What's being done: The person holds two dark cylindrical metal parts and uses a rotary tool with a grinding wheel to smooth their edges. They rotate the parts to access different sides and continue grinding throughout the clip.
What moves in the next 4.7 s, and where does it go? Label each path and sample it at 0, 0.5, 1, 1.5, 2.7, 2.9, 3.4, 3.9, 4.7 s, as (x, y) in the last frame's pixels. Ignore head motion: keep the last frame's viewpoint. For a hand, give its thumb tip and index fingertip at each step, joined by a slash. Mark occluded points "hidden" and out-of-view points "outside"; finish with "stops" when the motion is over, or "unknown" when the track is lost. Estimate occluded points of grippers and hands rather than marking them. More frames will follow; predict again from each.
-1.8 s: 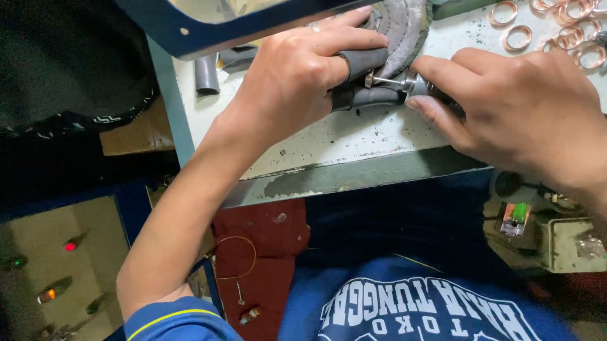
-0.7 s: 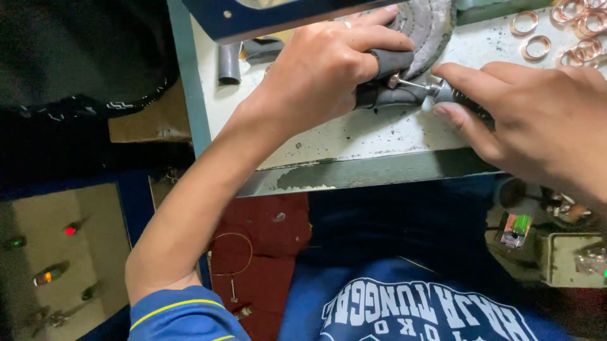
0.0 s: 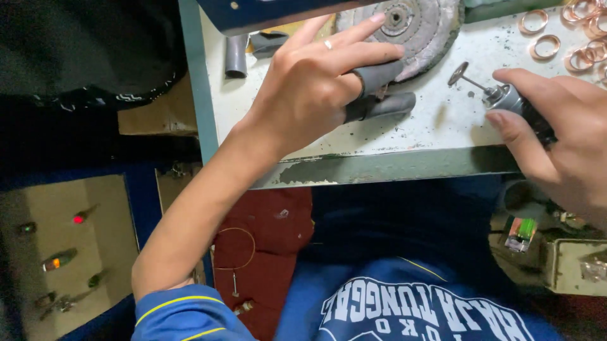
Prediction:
handheld rotary tool with grinding wheel: (518, 106) (509, 103) (506, 107) (531, 109) (495, 128) (482, 137) outside (578, 29) (427, 53)
copper-colored ring: (381, 92) (340, 95) (340, 95) (340, 95) (340, 95) (340, 95) hidden hidden hidden
copper-colored ring: (545, 46) (545, 46) (545, 46) (545, 46) (545, 46) (545, 46) (545, 46) (479, 57) (401, 69)
left hand: (341, 65)/(343, 104) (313, 91)/(314, 97) (308, 115)/(312, 116) (357, 126)/(347, 111) (429, 150)/(414, 85) (413, 143)/(409, 91) (390, 115)/(380, 67) (361, 98)/(355, 73) (356, 89)/(377, 81)
right hand: (497, 114)/(501, 68) (491, 113)/(496, 68) (487, 118)/(496, 71) (494, 122)/(508, 71) (448, 154)/(461, 113) (444, 159)/(455, 115) (551, 59)/(595, 16) (541, 42)/outside (406, 67)/(423, 24)

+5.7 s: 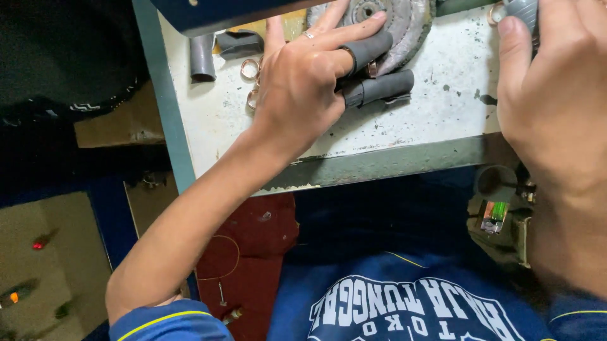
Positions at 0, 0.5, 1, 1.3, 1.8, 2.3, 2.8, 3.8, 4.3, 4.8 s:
handheld rotary tool with grinding wheel: hidden hidden (558, 32) (465, 81) (436, 88) (432, 86) (439, 88) stops
copper-colored ring: (373, 69) (373, 69) (373, 70) (374, 71) (376, 76) (380, 76) (383, 76) stops
left hand: (326, 78)/(339, 88) (329, 76)/(338, 91) (341, 64)/(349, 81) (340, 65)/(368, 69) (365, 67)/(368, 70) (368, 68)/(352, 77) (376, 71)/(372, 71) (376, 70)/(382, 66) (364, 69)/(362, 77) (385, 74)/(374, 73)

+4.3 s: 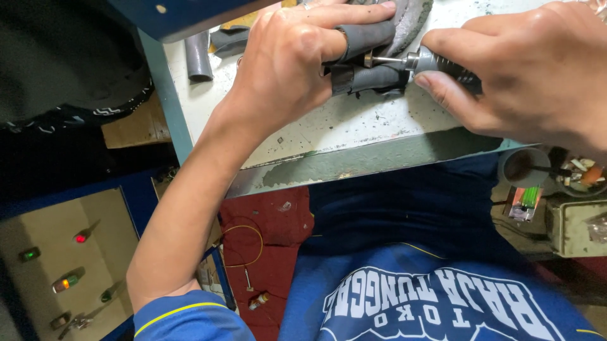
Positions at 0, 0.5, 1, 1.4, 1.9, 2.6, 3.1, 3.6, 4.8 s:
left hand: (350, 51)/(348, 60) (371, 55)/(360, 55) (388, 66)/(361, 53) (385, 62)/(372, 47) (372, 55)/(364, 47) (358, 52)/(358, 53) (362, 54)/(358, 55) (370, 54)/(363, 50) (386, 61)/(366, 49)

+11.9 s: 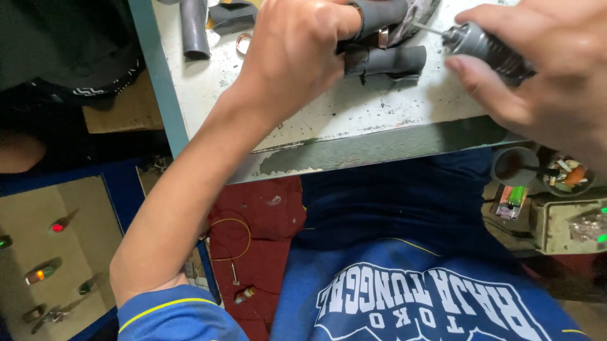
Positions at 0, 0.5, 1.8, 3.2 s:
handheld rotary tool with grinding wheel: (484, 49) (444, 56) (449, 60) (447, 65)
copper-colored ring: (383, 38) (381, 44) (383, 50) (382, 55)
left hand: (306, 43)/(317, 51) (346, 29)/(339, 46) (365, 37)/(336, 54) (333, 46)/(337, 47)
right hand: (453, 59)/(465, 17) (428, 66)/(444, 30) (431, 71)/(439, 33) (430, 78)/(440, 38)

